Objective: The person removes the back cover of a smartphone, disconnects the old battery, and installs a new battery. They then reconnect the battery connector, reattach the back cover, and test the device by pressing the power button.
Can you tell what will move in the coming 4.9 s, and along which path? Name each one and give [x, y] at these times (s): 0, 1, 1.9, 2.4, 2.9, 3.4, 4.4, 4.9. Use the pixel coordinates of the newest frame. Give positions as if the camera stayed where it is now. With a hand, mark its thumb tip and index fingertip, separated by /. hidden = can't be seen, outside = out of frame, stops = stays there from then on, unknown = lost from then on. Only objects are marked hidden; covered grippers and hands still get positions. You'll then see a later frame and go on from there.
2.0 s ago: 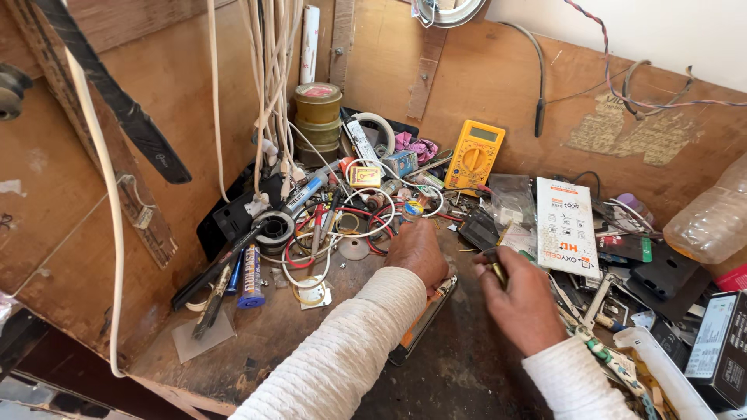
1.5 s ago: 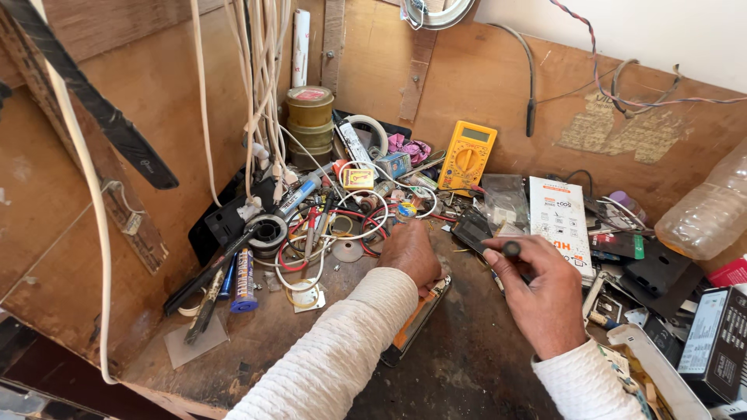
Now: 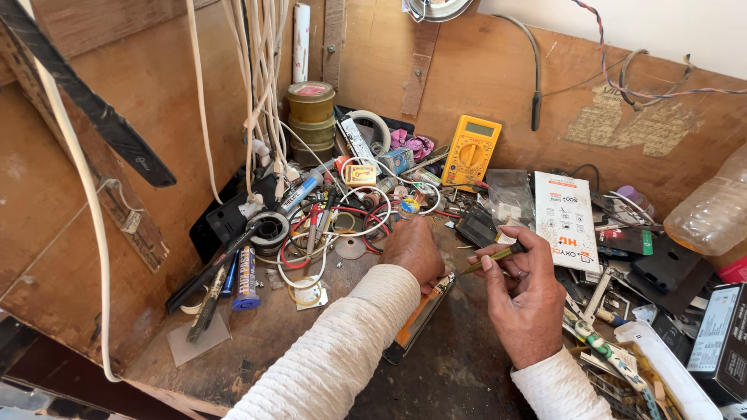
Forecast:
small yellow-and-black screwdriver: [495, 257] [482, 247] [482, 244] [475, 242] [477, 244] [464, 258] [478, 243] [475, 245]
right hand: [486, 260]/[506, 228] [467, 259]/[478, 240] [465, 253]/[480, 231] [459, 253]/[469, 233] [465, 252]/[478, 235] [460, 249]/[491, 241] [469, 253]/[488, 242] [465, 248]/[492, 235]

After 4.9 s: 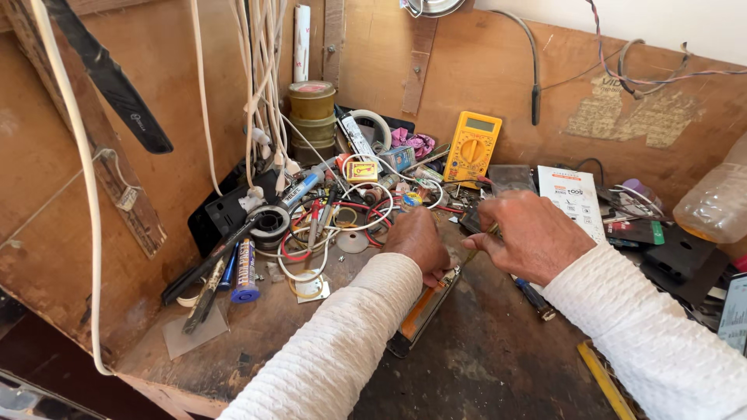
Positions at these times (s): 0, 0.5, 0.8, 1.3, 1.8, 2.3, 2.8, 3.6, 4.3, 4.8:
small yellow-and-black screwdriver: [480, 245] [482, 238] [484, 232] [483, 232] [480, 233] [464, 253] [466, 253] [535, 262] [525, 287] [519, 287]
opened smartphone with orange flex cables: [425, 309] [424, 308] [425, 309] [424, 305] [418, 306] [417, 306] [415, 306] [410, 291] [414, 283] [415, 283]
left hand: [448, 259]/[439, 261] [448, 259]/[439, 260] [448, 261]/[439, 259] [444, 260]/[438, 258] [440, 258]/[433, 254] [442, 258]/[435, 256] [441, 257]/[433, 258] [430, 261]/[398, 243] [434, 301]/[402, 242] [437, 303]/[395, 228]
right hand: [470, 248]/[497, 234] [467, 248]/[481, 230] [470, 251]/[475, 235] [473, 252]/[472, 242] [473, 247]/[474, 234] [464, 247]/[478, 239] [474, 252]/[481, 239] [530, 245]/[536, 259] [498, 299]/[511, 299] [495, 298]/[513, 297]

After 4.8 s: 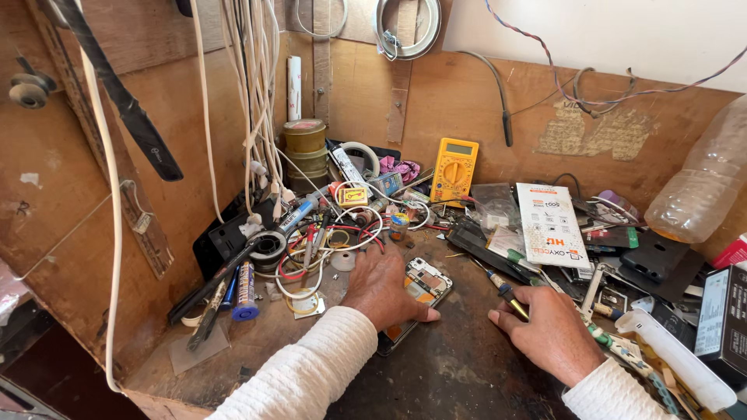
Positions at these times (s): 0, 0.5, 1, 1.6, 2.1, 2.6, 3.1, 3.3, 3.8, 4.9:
small yellow-and-black screwdriver: [514, 302] [504, 294] [464, 264] [472, 265] [476, 241] [475, 239] [474, 243] [476, 242] [475, 243] [483, 243]
right hand: [492, 314]/[510, 313] [480, 299]/[498, 303] [444, 269]/[457, 264] [452, 268]/[464, 270] [468, 245]/[475, 255] [465, 243]/[482, 213] [465, 248]/[477, 215] [467, 247]/[481, 214] [466, 248]/[479, 215] [476, 245]/[490, 215]

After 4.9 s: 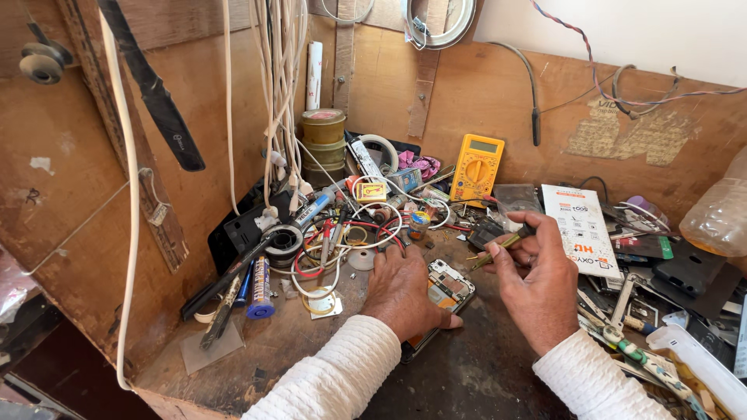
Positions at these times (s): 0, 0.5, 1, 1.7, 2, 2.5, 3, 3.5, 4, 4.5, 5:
small yellow-and-black screwdriver: [503, 245] [494, 242] [491, 241] [496, 243] [495, 245] [503, 245] [505, 240] [483, 264] [475, 266] [499, 265] [518, 272]
right hand: [496, 247]/[513, 216] [485, 241]/[490, 229] [487, 243]/[502, 211] [492, 239]/[512, 211] [491, 244]/[509, 216] [499, 243]/[518, 217] [499, 238]/[524, 212] [463, 274]/[473, 265] [461, 275]/[473, 268] [480, 268]/[496, 268] [500, 280]/[508, 278]

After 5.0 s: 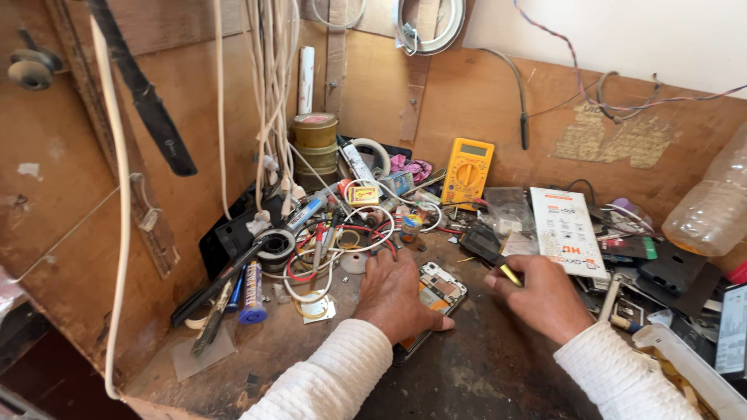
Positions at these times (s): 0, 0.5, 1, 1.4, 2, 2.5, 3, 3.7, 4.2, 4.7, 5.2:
small yellow-and-black screwdriver: [509, 274] [499, 281] [498, 286] [494, 269] [474, 270] [474, 269] [477, 268] [482, 266] [481, 267] [480, 269] [487, 272]
right hand: [491, 282]/[499, 279] [480, 286]/[495, 282] [478, 290]/[492, 283] [476, 269]/[488, 272] [457, 277]/[462, 273] [456, 275]/[461, 271] [457, 274]/[468, 271] [458, 273]/[472, 270] [458, 270]/[476, 273] [456, 274]/[474, 274] [465, 275]/[481, 281]

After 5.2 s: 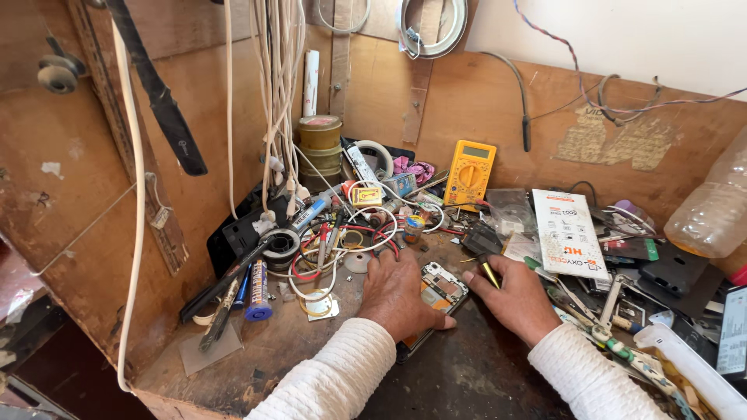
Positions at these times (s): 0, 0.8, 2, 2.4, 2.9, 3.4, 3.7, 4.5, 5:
small yellow-and-black screwdriver: [489, 273] [477, 277] [481, 279] [492, 278] [482, 278] [477, 280] [476, 277] [472, 275] [482, 269]
opened smartphone with orange flex cables: [428, 309] [417, 319] [413, 327] [416, 325] [419, 327] [422, 329] stops
left hand: [450, 331]/[409, 261] [445, 311]/[400, 262] [432, 276]/[405, 255] [432, 277]/[422, 265] [434, 278]/[424, 265] [439, 278]/[428, 266] stops
right hand: [467, 276]/[483, 282] [455, 284]/[473, 286] [455, 287]/[469, 287] [469, 279]/[478, 279] [460, 283]/[470, 276] [463, 283]/[472, 273] [461, 279]/[470, 270] [459, 279]/[470, 272] [464, 271]/[477, 266]

